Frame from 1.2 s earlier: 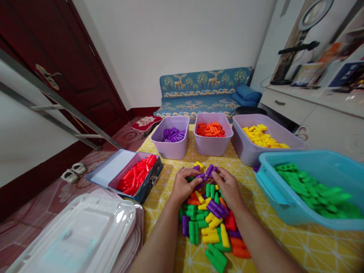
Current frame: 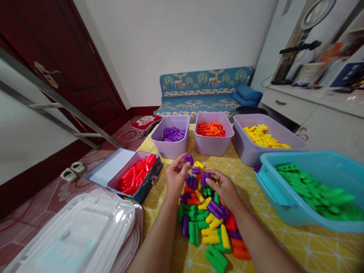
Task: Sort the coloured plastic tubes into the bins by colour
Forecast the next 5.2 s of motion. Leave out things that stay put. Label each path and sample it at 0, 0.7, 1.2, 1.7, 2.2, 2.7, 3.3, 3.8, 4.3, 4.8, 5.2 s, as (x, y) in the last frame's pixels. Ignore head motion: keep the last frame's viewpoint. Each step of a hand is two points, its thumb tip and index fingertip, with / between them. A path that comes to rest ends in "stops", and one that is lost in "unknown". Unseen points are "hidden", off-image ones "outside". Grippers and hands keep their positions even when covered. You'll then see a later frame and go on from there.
purple plastic tube: (205, 179) (205, 179) (207, 176) (200, 175) (202, 175) (181, 137) hidden hidden hidden hidden hidden
purple plastic tube: (192, 182) (192, 182) (192, 182) (192, 182) (192, 182) (192, 182) (194, 183) (198, 175) (199, 173) hidden hidden
left hand: (191, 163)/(187, 155) (191, 165)/(191, 157) (196, 184)/(202, 173) (202, 179)/(203, 182) (203, 179)/(205, 176) (182, 142)/(180, 139) (192, 189)/(195, 179) (198, 178)/(196, 167) (201, 176)/(198, 167) (195, 170)/(196, 165) (182, 164)/(192, 160)
right hand: (206, 179)/(205, 173) (207, 179)/(204, 172) (208, 177)/(207, 171) (205, 180)/(205, 168) (208, 176)/(206, 171) (209, 174)/(207, 170) (211, 173)/(208, 170) (208, 183)/(202, 169) (203, 181)/(203, 175) (209, 175)/(208, 173) (206, 179)/(206, 166)

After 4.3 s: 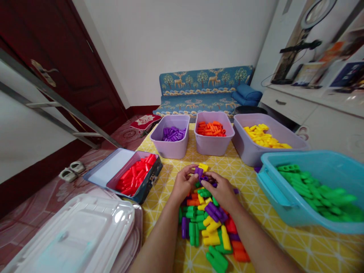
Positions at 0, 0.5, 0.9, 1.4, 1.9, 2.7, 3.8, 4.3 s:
orange plastic tube: (202, 174) (202, 174) (202, 172) (207, 176) (205, 179) (183, 172) (180, 161) (179, 160)
left hand: (201, 176)/(199, 167) (195, 170)/(197, 164) (183, 164)/(192, 159) (181, 164)/(194, 158) (185, 166)/(196, 159) (166, 165)/(178, 155) (204, 180)/(206, 175) (201, 176)/(204, 173)
right hand: (204, 181)/(203, 175) (210, 175)/(208, 173) (206, 179)/(206, 166) (209, 177)/(206, 172) (207, 178)/(203, 176) (217, 171)/(212, 165) (209, 179)/(205, 172) (208, 177)/(206, 171)

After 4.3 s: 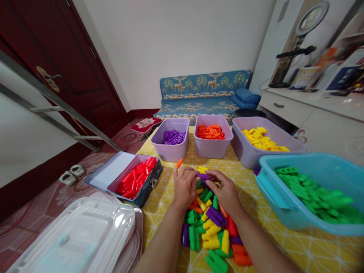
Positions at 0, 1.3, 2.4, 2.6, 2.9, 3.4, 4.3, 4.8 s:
orange plastic tube: (179, 163) hidden (191, 169) (193, 170) (191, 169) (184, 168) hidden hidden
purple plastic tube: (203, 176) (189, 145) hidden hidden hidden hidden hidden hidden
purple plastic tube: hidden (206, 183) (203, 178) (203, 178) (203, 177) (211, 177) hidden hidden
left hand: (200, 179)/(203, 176) (194, 174)/(193, 185) (205, 183)/(205, 182) (204, 181)/(202, 187) (202, 179)/(203, 183) (202, 178)/(201, 180) (185, 151)/(187, 146) (201, 180)/(200, 179)
right hand: (208, 180)/(205, 174) (195, 150)/(195, 141) (206, 180)/(205, 175) (206, 180)/(204, 176) (206, 180)/(206, 176) (213, 174)/(212, 172) (210, 177)/(207, 174) (212, 175)/(210, 173)

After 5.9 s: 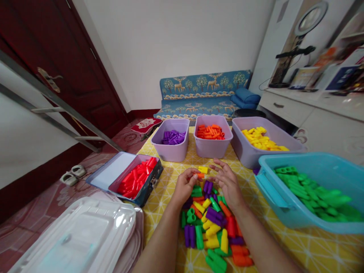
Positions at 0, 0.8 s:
right hand: (217, 174)/(215, 162) (210, 184)/(204, 169)

